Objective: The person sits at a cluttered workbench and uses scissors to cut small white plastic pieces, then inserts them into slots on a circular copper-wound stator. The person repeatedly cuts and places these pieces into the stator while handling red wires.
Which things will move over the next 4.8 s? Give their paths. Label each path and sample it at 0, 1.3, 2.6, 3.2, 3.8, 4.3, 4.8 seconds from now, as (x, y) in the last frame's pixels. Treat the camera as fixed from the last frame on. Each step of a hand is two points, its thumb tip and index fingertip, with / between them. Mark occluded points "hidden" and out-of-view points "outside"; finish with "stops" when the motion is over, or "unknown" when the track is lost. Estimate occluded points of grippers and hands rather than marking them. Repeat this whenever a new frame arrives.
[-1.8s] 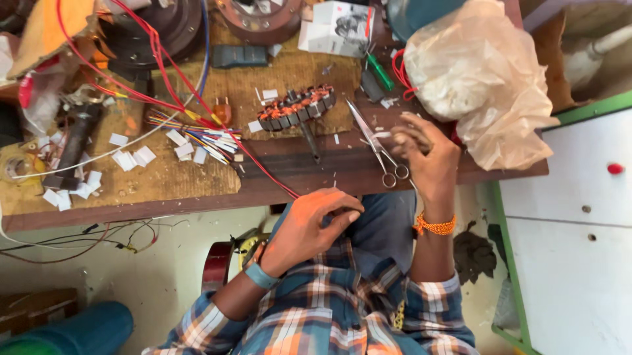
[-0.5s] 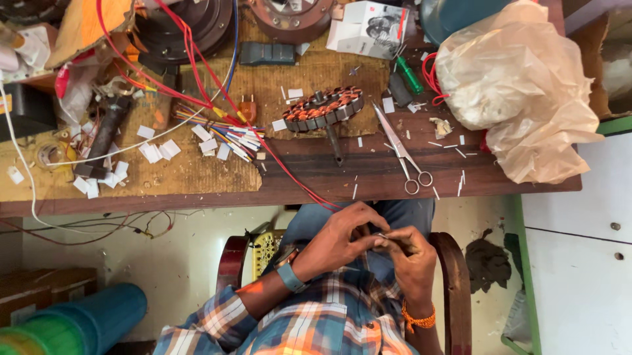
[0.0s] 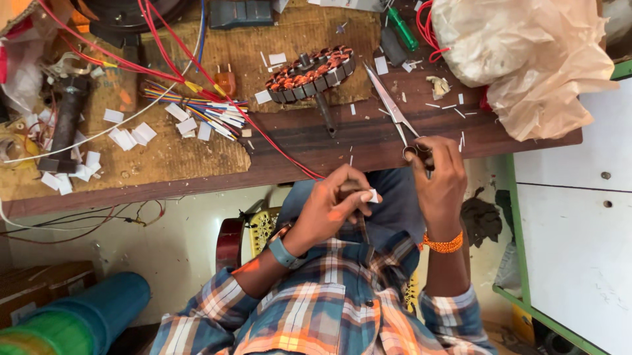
steel scissors: (397, 115) (384, 205) (451, 186) (553, 203) (488, 190) (391, 180) (343, 194)
small white plastic piece: (372, 196) (380, 176) (394, 209) (386, 196) (376, 182) (360, 173) (329, 166)
left hand: (369, 196)/(365, 186) (381, 166)/(378, 171) (392, 205)/(394, 201) (389, 190)/(390, 188) (374, 185)/(375, 161) (353, 175)/(356, 160) (325, 161)/(325, 164)
right hand: (410, 155)/(421, 145) (375, 259)/(363, 229) (390, 198)/(399, 185) (478, 190)/(485, 177) (445, 237)/(442, 223) (373, 243)/(359, 207) (345, 263)/(323, 221)

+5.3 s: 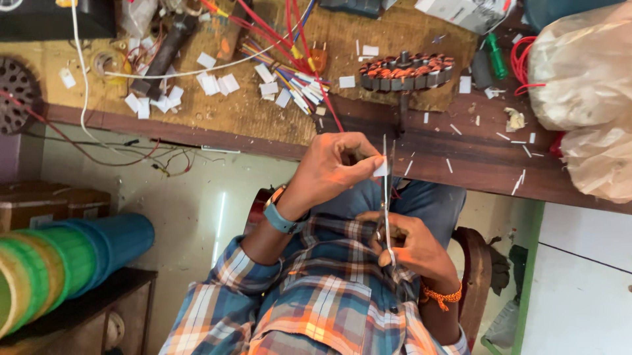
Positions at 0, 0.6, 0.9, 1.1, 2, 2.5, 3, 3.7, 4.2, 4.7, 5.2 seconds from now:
steel scissors: (387, 197) (387, 202) (388, 205) (436, 197) (396, 210) (390, 208) (391, 209) (388, 213) (522, 156) (525, 139) (525, 139)
small white plastic piece: (380, 167) (381, 173) (381, 176) (381, 147) (404, 162) (389, 163) (389, 159) (381, 167) (363, 161) (398, 174) (405, 178)
left hand: (380, 160)/(375, 166) (381, 166)/(377, 171) (379, 167)/(375, 173) (374, 145)/(376, 144) (397, 157)/(396, 158) (385, 156)/(385, 159) (384, 150)/(386, 153) (377, 157)/(378, 160) (355, 162)/(358, 159) (392, 175)/(390, 173) (399, 178)/(400, 177)
right hand: (374, 263)/(359, 220) (376, 261)/(366, 232) (378, 263)/(374, 243) (397, 237)/(391, 214) (379, 266)/(371, 234) (375, 264)/(371, 243) (375, 260)/(374, 247) (373, 261)/(373, 249) (519, 191)/(536, 176) (404, 174)/(407, 162) (408, 183)/(415, 176)

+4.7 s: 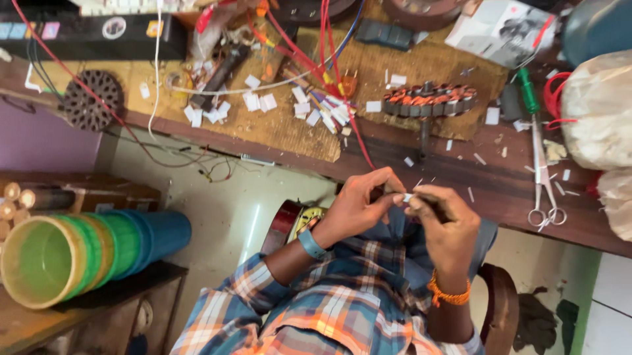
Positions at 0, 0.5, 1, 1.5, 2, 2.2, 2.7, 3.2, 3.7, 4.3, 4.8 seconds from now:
small white plastic piece: (407, 198) (416, 203) (417, 196) (418, 188) (418, 179) (420, 181) hidden hidden hidden hidden hidden
left hand: (400, 198)/(399, 196) (410, 203)/(412, 202) (405, 197)/(408, 193) (405, 191)/(407, 183) (415, 188)/(415, 176) (417, 181)/(419, 175) (412, 181)/(413, 176) (401, 193)/(404, 193) (397, 187)/(395, 187) (400, 185)/(401, 179) (393, 202)/(400, 190)
right hand: (414, 198)/(418, 187) (418, 208)/(425, 201) (415, 198)/(424, 194) (417, 188)/(420, 182) (427, 178)/(428, 177) (424, 185)/(428, 181) (424, 182)/(427, 176) (404, 201)/(414, 199) (400, 193)/(407, 188) (410, 183)/(412, 181) (403, 196)/(402, 199)

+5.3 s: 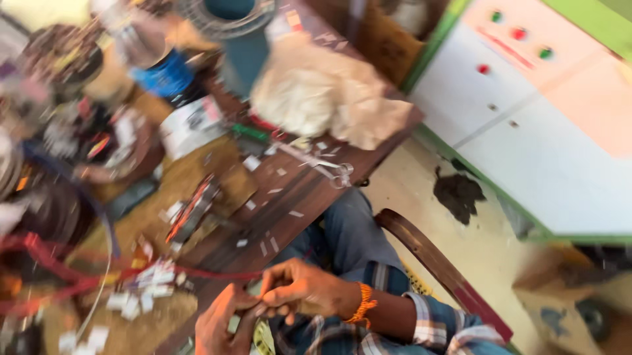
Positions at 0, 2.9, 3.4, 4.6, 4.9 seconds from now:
copper-wound stator with shaft: (195, 211) (195, 211) (227, 217) (215, 202) (212, 200)
small white plastic piece: hidden (413, 226) (411, 216) (254, 199) (253, 206)
right hand: (269, 293)/(266, 295) (409, 222)/(410, 220) (410, 209)/(413, 207) (252, 196)/(261, 191) (252, 199)/(258, 195)

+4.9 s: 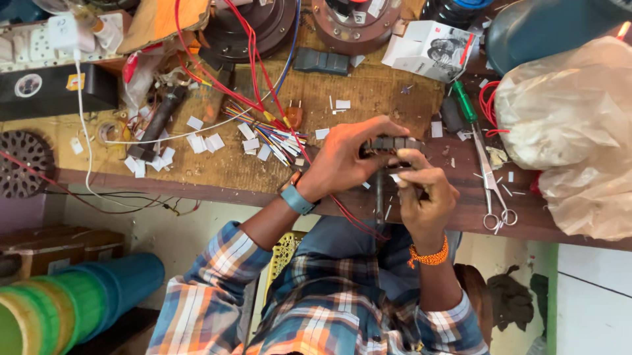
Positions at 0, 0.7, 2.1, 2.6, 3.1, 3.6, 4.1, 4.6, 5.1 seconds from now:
copper-wound stator with shaft: (383, 146) (388, 150) (386, 146) (385, 150) (392, 146) (401, 144) (405, 146) (400, 142) (394, 163)
small white plastic piece: (396, 177) (408, 161) (408, 151) (403, 155) (405, 155) (410, 154) (413, 155) (405, 166) (398, 176)
left hand: (393, 163)/(403, 133) (401, 166)/(411, 136) (405, 161)/(411, 132) (395, 161)/(408, 135) (402, 160)/(409, 132) (410, 157)/(413, 134) (411, 157)/(413, 135) (397, 161)/(403, 133) (407, 184)/(414, 149)
right hand: (401, 172)/(409, 173) (420, 164)/(417, 160) (421, 158)/(421, 149) (415, 158)/(415, 150) (417, 161)/(414, 152) (426, 163)/(421, 154) (426, 167)/(418, 157) (413, 157)/(408, 147) (408, 176)/(426, 146)

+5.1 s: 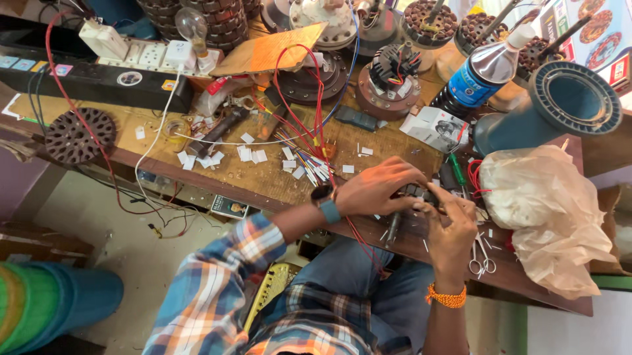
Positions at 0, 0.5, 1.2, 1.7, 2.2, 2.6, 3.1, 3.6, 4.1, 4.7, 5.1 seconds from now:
copper-wound stator with shaft: (407, 194) (401, 203) (400, 210) (395, 213) (394, 211) (409, 171) stops
small white plastic piece: (348, 169) (348, 169) (348, 169) (348, 169) (348, 169) (348, 169) (348, 169) (352, 175) (377, 171) (376, 176) (376, 176)
left hand: (418, 207)/(426, 181) (403, 212)/(400, 188) (401, 220)/(396, 197) (397, 221)/(396, 201) (390, 220)/(398, 198) (407, 182)/(418, 162) (361, 158)/(365, 145) (357, 197)/(359, 185) (363, 195)/(368, 167) (358, 165)/(370, 152) (360, 179)/(369, 172)
right hand: (418, 203)/(434, 183) (406, 212)/(417, 193) (398, 217)/(426, 195) (399, 216)/(416, 198) (400, 233)/(425, 206) (437, 218)/(443, 206) (435, 228)/(434, 221) (477, 295)/(475, 285) (480, 296)/(480, 285) (484, 315)/(480, 307) (484, 328)/(481, 320)

